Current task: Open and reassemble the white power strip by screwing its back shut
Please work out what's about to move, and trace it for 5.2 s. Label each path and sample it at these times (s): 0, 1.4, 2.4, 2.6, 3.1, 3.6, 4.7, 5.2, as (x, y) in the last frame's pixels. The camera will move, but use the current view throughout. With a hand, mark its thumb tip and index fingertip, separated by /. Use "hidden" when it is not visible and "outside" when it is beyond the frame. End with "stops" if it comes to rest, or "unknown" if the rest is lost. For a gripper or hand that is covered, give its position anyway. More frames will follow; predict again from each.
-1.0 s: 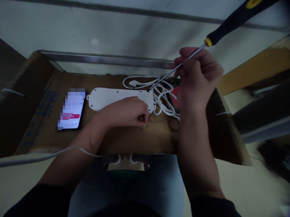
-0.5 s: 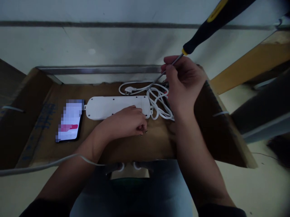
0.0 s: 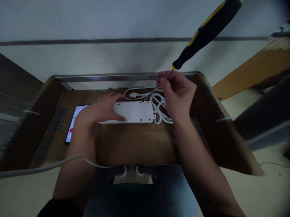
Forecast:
black and yellow screwdriver: (179, 63) (121, 75) (125, 75) (115, 77) (118, 76) (118, 76) (120, 75) (124, 76)
left hand: (126, 121)/(126, 102) (117, 88)/(126, 90) (124, 104)/(130, 102) (120, 98)/(127, 99) (119, 95)/(124, 97) (119, 96)/(119, 100) (119, 100)/(122, 103) (120, 101)/(120, 105)
right hand: (160, 79)/(158, 80) (115, 94)/(115, 96) unknown

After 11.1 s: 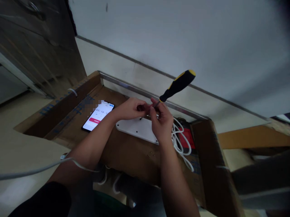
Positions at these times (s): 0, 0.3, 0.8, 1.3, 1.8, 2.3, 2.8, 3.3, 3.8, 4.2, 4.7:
black and yellow screwdriver: (164, 97) (163, 98) (159, 97) (159, 95) (160, 96) (162, 96) (167, 97) (157, 104) (154, 106) (149, 110) (147, 107)
left hand: (149, 115)/(147, 114) (149, 115)/(146, 115) (148, 114)/(143, 113) (148, 114)/(145, 114) (149, 115)/(147, 115) (150, 115)/(147, 115) (150, 115)/(148, 115) (146, 127)/(143, 124) (144, 129)/(140, 126) (144, 130)/(142, 129) (141, 126)/(142, 125)
right hand: (152, 108)/(148, 107) (152, 109)/(147, 108) (147, 108)/(148, 109) (148, 109)/(149, 106) (149, 109)/(150, 106) (151, 109)/(151, 105) (153, 109)/(154, 107) (145, 118)/(147, 118) (144, 120)/(143, 120) (142, 124)/(141, 124) (141, 119)/(143, 118)

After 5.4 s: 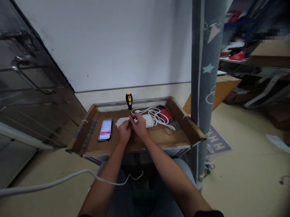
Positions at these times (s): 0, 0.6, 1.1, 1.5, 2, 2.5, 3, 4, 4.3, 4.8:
right hand: (129, 117)/(131, 113) (125, 110)/(131, 107) (127, 108)/(129, 108) (124, 107)/(130, 106) (127, 111)/(131, 108) (128, 112)/(132, 108) (128, 115)/(130, 111) (129, 112)/(127, 109) (127, 113)/(130, 107) (127, 112)/(131, 107)

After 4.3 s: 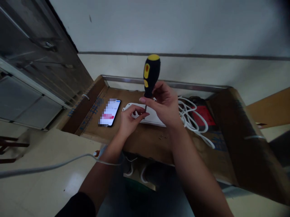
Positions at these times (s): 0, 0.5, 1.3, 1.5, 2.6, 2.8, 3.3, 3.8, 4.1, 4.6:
black and yellow screwdriver: (148, 93) (150, 92) (152, 91) (155, 91) (156, 89) (154, 91) (145, 90) (149, 89) stops
left hand: (148, 113)/(144, 113) (148, 113)/(146, 113) (147, 113)/(148, 113) (147, 113)/(147, 113) (142, 119)/(146, 114) (141, 117)/(146, 113) (146, 115)/(143, 115) (146, 114)/(146, 114) (147, 114)/(144, 114) (150, 113)/(144, 114)
right hand: (138, 100)/(147, 90) (139, 99)/(148, 90) (146, 95)/(144, 89) (145, 95)/(149, 86) (149, 93)/(149, 82) (146, 97)/(145, 85) (145, 97)/(146, 87) (144, 96)/(145, 88) (142, 97)/(148, 90) (142, 97)/(148, 91)

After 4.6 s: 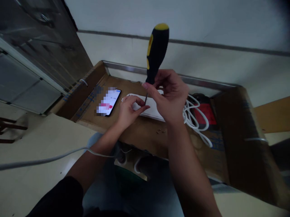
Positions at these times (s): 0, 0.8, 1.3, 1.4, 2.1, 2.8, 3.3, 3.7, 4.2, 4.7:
black and yellow screwdriver: (150, 80) (161, 69) (147, 75) (145, 76) (129, 68) (129, 69) (127, 71) (128, 72) (125, 69) (121, 71)
left hand: (150, 105)/(144, 106) (125, 100)/(128, 92) (123, 101)/(126, 94) (124, 101)/(127, 94) (128, 97)/(130, 93) (126, 96)/(129, 91) stops
right hand: (143, 85)/(151, 78) (156, 74)/(160, 71) (143, 80)/(145, 79) (142, 81)/(143, 80) (121, 72)/(128, 68) (113, 62)/(130, 55) (112, 65)/(128, 60) unknown

